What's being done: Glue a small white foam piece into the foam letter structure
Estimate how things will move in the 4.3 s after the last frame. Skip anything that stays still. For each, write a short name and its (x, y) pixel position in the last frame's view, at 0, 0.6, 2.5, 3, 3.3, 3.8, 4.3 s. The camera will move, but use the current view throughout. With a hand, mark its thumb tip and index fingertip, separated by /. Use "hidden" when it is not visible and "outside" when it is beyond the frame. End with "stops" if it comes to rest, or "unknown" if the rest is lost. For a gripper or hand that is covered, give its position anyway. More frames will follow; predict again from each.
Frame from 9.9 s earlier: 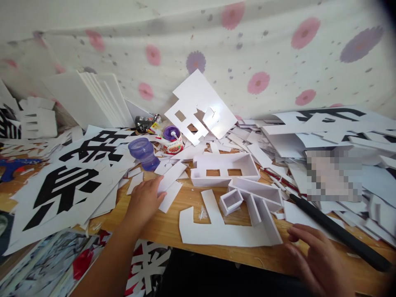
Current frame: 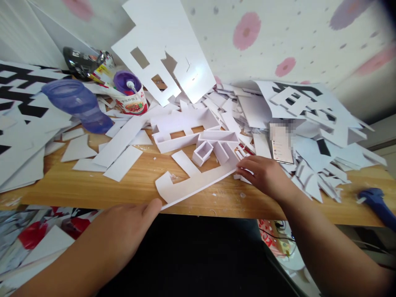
long white foam strip: (197, 191) (191, 189) (184, 187) (196, 202) (210, 221) (197, 213) (186, 207)
black utility knife: hidden hidden hidden hidden (312, 188) (286, 177) (293, 191)
right hand: (239, 171)/(238, 173) (237, 175)/(237, 180) (239, 173)/(229, 169) (254, 175)/(246, 164) (269, 197)/(254, 193) (270, 180)/(265, 171) (278, 196)/(274, 176)

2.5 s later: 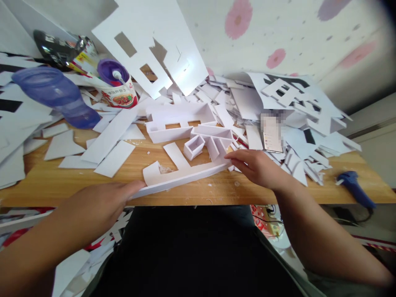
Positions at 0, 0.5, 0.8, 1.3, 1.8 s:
long white foam strip: (179, 179) (192, 191) (206, 206) (193, 201) (182, 197)
black utility knife: hidden hidden (298, 171) (275, 163) (281, 175)
right hand: (232, 163)/(223, 159) (247, 163)/(239, 153) (260, 181)/(246, 179) (261, 167)/(257, 159) (269, 181)/(265, 163)

